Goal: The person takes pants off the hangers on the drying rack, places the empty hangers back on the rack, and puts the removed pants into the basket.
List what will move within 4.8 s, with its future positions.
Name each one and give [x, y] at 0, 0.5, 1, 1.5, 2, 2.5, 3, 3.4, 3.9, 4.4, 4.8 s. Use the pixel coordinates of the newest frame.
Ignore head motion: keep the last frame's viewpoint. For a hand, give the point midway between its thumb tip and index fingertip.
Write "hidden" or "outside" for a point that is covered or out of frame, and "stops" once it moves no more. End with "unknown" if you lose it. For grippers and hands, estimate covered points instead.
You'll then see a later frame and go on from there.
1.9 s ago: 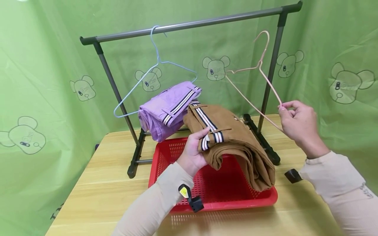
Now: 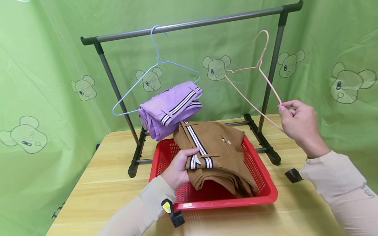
brown pants: [215, 154] [213, 156] [212, 159] [212, 162] [211, 163] [211, 163] [213, 163] [211, 163] [212, 165] [209, 167] [209, 167]
left hand: [212, 149] [210, 155] [206, 161] [199, 164] [192, 160] [186, 154] [216, 163] [219, 169] [217, 175] [222, 180] [213, 171]

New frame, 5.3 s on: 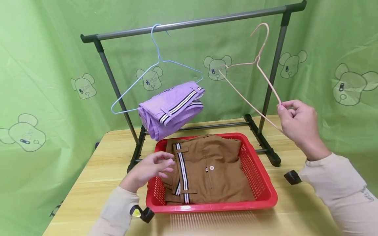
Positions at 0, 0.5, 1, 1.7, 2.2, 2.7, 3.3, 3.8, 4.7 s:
pink hanger: [256, 76] [257, 67] [255, 58] [253, 57] [253, 63] [253, 64] [253, 65] stops
left hand: [183, 159] [162, 155] [166, 162] stops
right hand: [285, 107] [288, 99] [286, 90] [282, 85] [281, 87] [279, 90] [279, 92] [282, 94] [290, 114]

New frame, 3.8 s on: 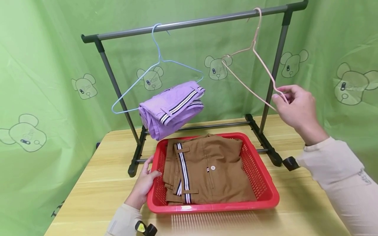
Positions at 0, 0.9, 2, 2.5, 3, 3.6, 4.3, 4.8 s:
left hand: [167, 163] [167, 162] [167, 161] [161, 157] [124, 121] [115, 87] [139, 95] [141, 99]
right hand: [283, 93] [291, 113] [261, 145] [256, 147] stops

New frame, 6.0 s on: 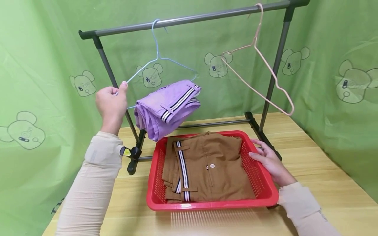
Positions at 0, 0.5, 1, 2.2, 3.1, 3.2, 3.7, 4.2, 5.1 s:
blue hanger: [157, 69] [158, 68] [157, 66] [158, 60] [155, 58] [155, 57] [155, 56] [158, 61] [158, 62]
purple pants: [167, 109] [169, 110] [167, 108] [169, 103] [167, 101] [167, 101] [167, 100] [169, 106] [169, 107]
left hand: [136, 88] [135, 88] [134, 87] [132, 81] [129, 80] [128, 80] [127, 80] [129, 83] [128, 84]
right hand: [258, 145] [258, 146] [258, 146] [258, 146] [259, 146] [259, 146] [259, 146] [258, 146] [265, 129]

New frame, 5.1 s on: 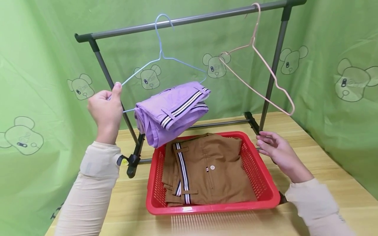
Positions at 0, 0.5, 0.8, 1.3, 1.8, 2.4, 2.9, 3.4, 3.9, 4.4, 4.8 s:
blue hanger: [161, 69] [161, 71] [160, 71] [162, 71] [168, 73] [169, 73] [168, 71] [173, 71] [177, 72] [177, 75] [177, 76]
purple pants: [171, 113] [170, 115] [170, 114] [172, 115] [176, 117] [178, 116] [178, 114] [182, 115] [184, 115] stops
left hand: [130, 91] [129, 93] [130, 93] [132, 94] [136, 96] [137, 97] [138, 98] [142, 98] [146, 99] [147, 101] [148, 102]
right hand: [266, 137] [275, 134] [275, 130] [264, 125] [246, 122] [228, 122] [218, 122] [208, 119] [202, 114] [200, 111] [201, 109]

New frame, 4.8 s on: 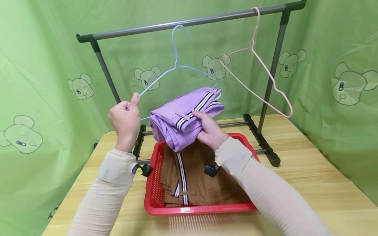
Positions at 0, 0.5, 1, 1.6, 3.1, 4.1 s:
purple pants: [185, 118] [185, 116] [186, 116] [183, 115] [185, 111] [185, 110]
left hand: [148, 103] [149, 106] [153, 109] [154, 111] [158, 114] [156, 115]
right hand: [200, 110] [201, 108] [202, 107] [199, 106] [201, 102] [202, 100]

